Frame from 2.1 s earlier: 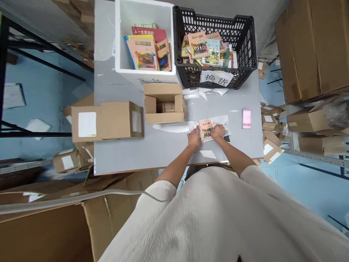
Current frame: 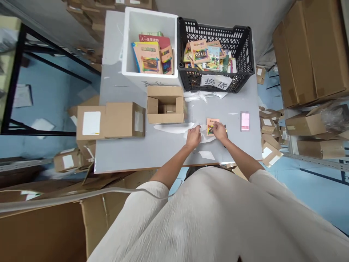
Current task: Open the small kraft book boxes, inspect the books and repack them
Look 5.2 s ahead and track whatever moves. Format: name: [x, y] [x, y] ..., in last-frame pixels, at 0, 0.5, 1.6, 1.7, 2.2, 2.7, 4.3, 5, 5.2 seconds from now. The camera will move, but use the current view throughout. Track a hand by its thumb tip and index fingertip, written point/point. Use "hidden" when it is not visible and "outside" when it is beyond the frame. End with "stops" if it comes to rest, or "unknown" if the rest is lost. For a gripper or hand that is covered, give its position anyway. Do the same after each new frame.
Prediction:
small peach picture book: [213, 127] hidden [207, 126] [207, 126] [206, 130] [209, 128] [186, 95] [169, 58] [165, 59]
clear plastic book sleeve: [203, 134] [197, 125] [170, 103] [172, 105] [168, 105] stops
left hand: [198, 135]/[202, 129] [197, 125]/[197, 122] [171, 116]/[174, 110] [173, 114]/[175, 111] [185, 120]/[189, 113] [205, 136]/[206, 131] [182, 109]/[182, 101] [160, 109]/[164, 103] [158, 109]/[162, 104]
right hand: [214, 128]/[212, 125] [199, 127]/[197, 121] [177, 111]/[174, 106] [181, 112]/[179, 106] [208, 121]/[206, 117] [213, 135]/[211, 133] [192, 104]/[196, 103] [172, 68]/[176, 65] [179, 73]/[179, 69]

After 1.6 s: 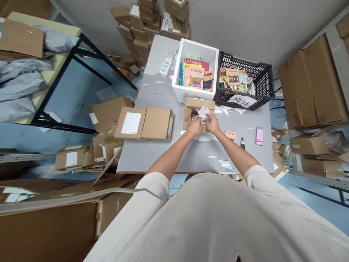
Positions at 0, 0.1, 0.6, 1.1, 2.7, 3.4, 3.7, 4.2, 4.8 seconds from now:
small peach picture book: [231, 135] [231, 135] [230, 139] [230, 138] [223, 108] [211, 78] [208, 80] stops
small kraft box with slit label: [197, 114] [197, 114] [197, 114] [197, 114] [197, 114] [199, 115] [200, 116] [200, 116] [202, 119]
left hand: [201, 124]/[203, 119] [203, 123]/[204, 120] [215, 129]/[219, 123] [225, 145]/[226, 140] [215, 119]/[215, 113] [195, 117]/[199, 113] [193, 117]/[197, 113] [185, 124]/[184, 114] [191, 126]/[188, 114]
right hand: [206, 120]/[204, 116] [211, 121]/[208, 116] [231, 131]/[229, 128] [231, 145]/[229, 142] [224, 116]/[225, 115] [212, 86]/[213, 84] [215, 90]/[214, 87] [214, 109]/[215, 104] [218, 109]/[217, 114]

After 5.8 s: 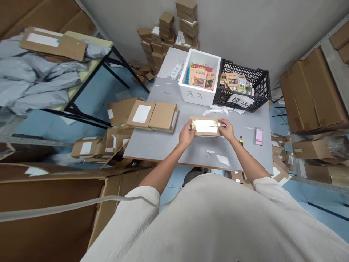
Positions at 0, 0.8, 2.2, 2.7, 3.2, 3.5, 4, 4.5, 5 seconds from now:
small kraft box with slit label: [206, 127] [130, 148] hidden hidden hidden hidden hidden hidden hidden
small taped kraft box: [164, 116] [164, 116] [161, 115] [167, 117] [169, 119] [176, 121] [202, 129] [213, 130] [210, 130]
left hand: [196, 127]/[192, 120] [115, 157]/[112, 150] [134, 139]/[136, 131] [157, 130]/[159, 123] [164, 132]/[163, 127] [167, 134]/[169, 129] [189, 139]/[193, 136] [201, 140]/[205, 138] [205, 142]/[209, 140]
right hand: [219, 127]/[217, 120] [151, 139]/[148, 137] [150, 130]/[149, 129] [172, 130]/[170, 128] [177, 130]/[177, 126] [183, 131]/[183, 128] [204, 143]/[204, 140] [217, 143]/[216, 140] [216, 129]/[215, 122]

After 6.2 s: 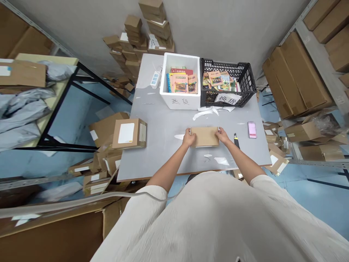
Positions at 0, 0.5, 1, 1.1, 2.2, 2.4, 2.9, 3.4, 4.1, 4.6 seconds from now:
black and yellow utility knife: [236, 140] [236, 140] [236, 140] [236, 140] [237, 141] [240, 138] [212, 137] [207, 138] stops
left hand: [194, 134]/[191, 129] [195, 132]/[191, 129] [198, 143]/[199, 138] [200, 145]/[203, 141] [201, 150]/[204, 141] stops
right hand: [215, 132]/[218, 126] [220, 129]/[222, 128] [219, 140]/[220, 140] [221, 139]/[221, 139] [236, 144]/[238, 142] [240, 137]/[239, 137] [212, 139]/[210, 137] [207, 139]/[207, 139] stops

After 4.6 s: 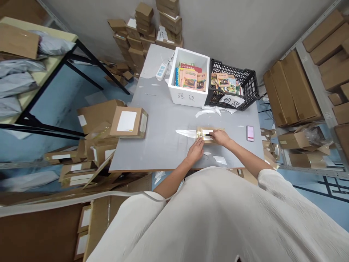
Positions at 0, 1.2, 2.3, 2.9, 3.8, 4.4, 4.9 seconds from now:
black and yellow utility knife: [210, 135] [211, 135] [237, 136] [239, 137] [229, 134] [229, 134] [235, 139]
left hand: [201, 149]/[205, 140] [201, 148]/[205, 140] [202, 146]/[204, 139] [214, 143]/[215, 137] stops
right hand: [211, 136]/[210, 136] [213, 136]/[213, 136] [237, 137]/[236, 138] [238, 140]/[237, 140] [229, 135]/[228, 136] [231, 134]/[228, 136] [233, 141]/[233, 143]

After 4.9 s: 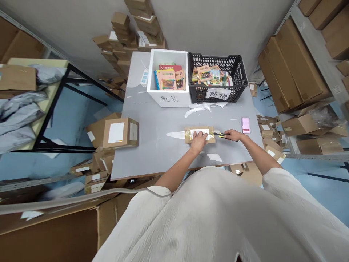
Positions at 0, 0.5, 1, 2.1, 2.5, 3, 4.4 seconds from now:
small taped kraft box: [200, 135] [199, 135] [200, 134] [199, 134] [200, 134] [200, 133] [194, 131]
black and yellow utility knife: [223, 135] [224, 141] [223, 141] [221, 138] [221, 137] [227, 130] [213, 127]
left hand: [204, 142]/[207, 136] [204, 143]/[207, 136] [204, 142]/[206, 136] [204, 133]/[206, 126] [204, 134]/[206, 125] [205, 135]/[205, 127] [199, 142]/[206, 129]
right hand: [223, 137]/[225, 139] [220, 141]/[224, 143] [220, 143]/[224, 144] [223, 141]/[219, 135] [222, 140]/[219, 134] [226, 132]/[226, 127] [210, 129]/[211, 127]

